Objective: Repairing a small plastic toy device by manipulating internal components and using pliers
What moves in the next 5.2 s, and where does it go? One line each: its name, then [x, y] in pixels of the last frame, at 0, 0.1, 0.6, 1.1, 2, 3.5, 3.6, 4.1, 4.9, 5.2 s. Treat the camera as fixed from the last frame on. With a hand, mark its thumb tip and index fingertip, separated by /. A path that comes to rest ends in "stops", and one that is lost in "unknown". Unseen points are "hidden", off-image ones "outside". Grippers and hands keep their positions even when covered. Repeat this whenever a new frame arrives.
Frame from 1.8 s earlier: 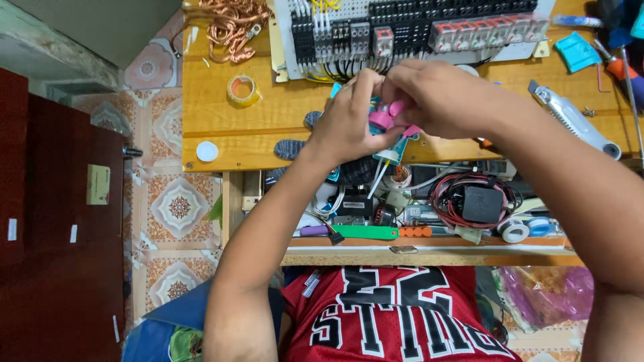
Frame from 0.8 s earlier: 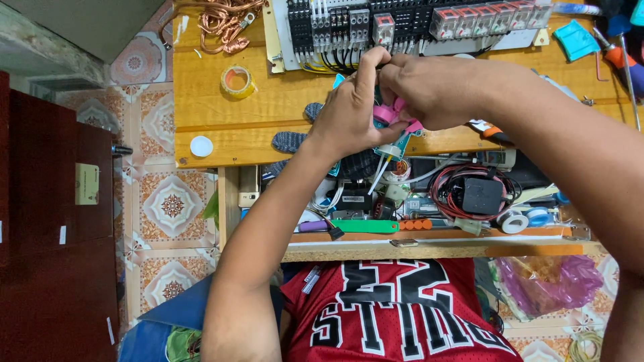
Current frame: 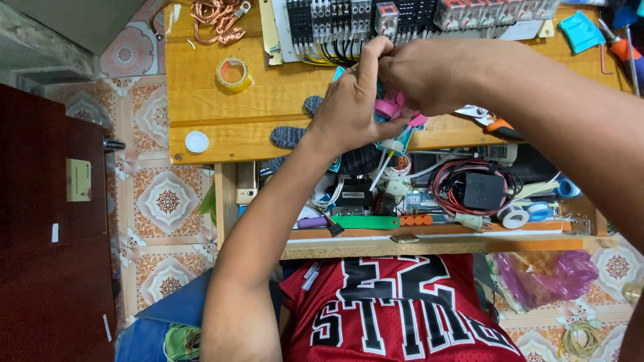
small round pink cap: hidden hidden hidden hidden [459, 94] hidden hidden [469, 103] stops
left hand: [413, 116]/[391, 46] [414, 115]/[389, 45] [414, 114]/[391, 45] [419, 121]/[395, 53] [413, 117]/[402, 62] [386, 114]/[379, 103] [388, 115]/[385, 101] [391, 118]/[400, 108] [384, 117]/[400, 113] [384, 117]/[401, 114]
right hand: [411, 112]/[402, 90] [412, 112]/[400, 88] [417, 98]/[399, 92] [412, 104]/[407, 92] [459, 94]/[461, 87] [455, 100]/[455, 96] stops

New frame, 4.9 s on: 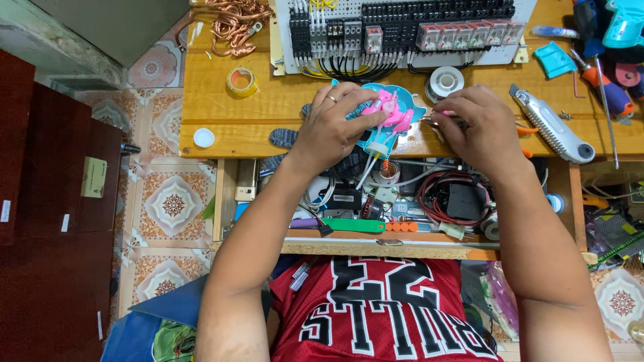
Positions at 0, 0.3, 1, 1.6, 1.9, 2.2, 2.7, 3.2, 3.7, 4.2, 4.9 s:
right hand: [435, 112]/[434, 108] [433, 111]/[435, 108] [431, 110]/[433, 107] [410, 100]/[409, 93] [403, 105]/[394, 103] [402, 109]/[396, 98] [394, 96]/[390, 91] [400, 99]/[399, 92] [397, 98]/[393, 93] [390, 99]/[388, 97] [391, 102]/[390, 101]

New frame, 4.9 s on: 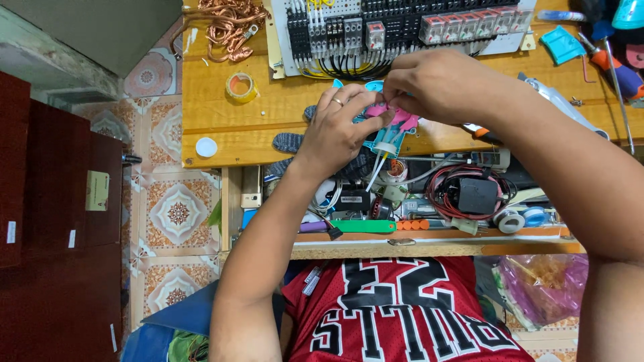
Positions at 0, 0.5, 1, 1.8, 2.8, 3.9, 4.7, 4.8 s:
left hand: [373, 118]/[391, 117] [375, 116]/[394, 109] [377, 118]/[382, 122] [377, 119]/[390, 116] [370, 116]/[396, 108] [376, 116]/[390, 105] stops
right hand: [398, 100]/[396, 99] [393, 98]/[394, 92] [399, 96]/[403, 91] [395, 107]/[391, 103] [394, 94]/[396, 89] [407, 95]/[410, 91] [403, 90]/[403, 89] [406, 90]/[400, 87]

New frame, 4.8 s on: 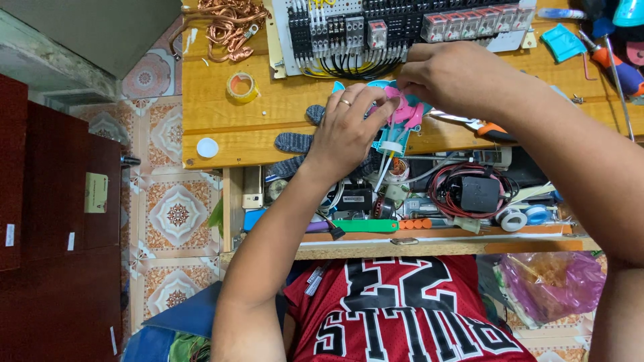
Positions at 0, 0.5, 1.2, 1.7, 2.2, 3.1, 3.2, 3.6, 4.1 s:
right hand: [410, 89]/[404, 86] [414, 105]/[405, 95] [410, 114]/[411, 113] [409, 114]/[408, 113] [407, 115]/[409, 114] [410, 122]/[402, 117] [409, 121]/[400, 117] [409, 125]/[400, 118] [405, 126]/[400, 118]

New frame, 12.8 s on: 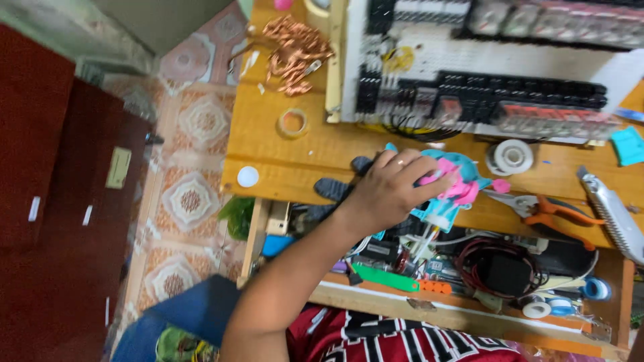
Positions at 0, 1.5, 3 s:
teal toy shell with pink mechanism: [446, 184] [448, 197] [448, 199]
left hand: [427, 179]/[449, 180] [416, 188]/[454, 185] [431, 194]/[451, 192]
right hand: [417, 75]/[409, 65] [457, 175]/[455, 169] [459, 183]/[457, 179]

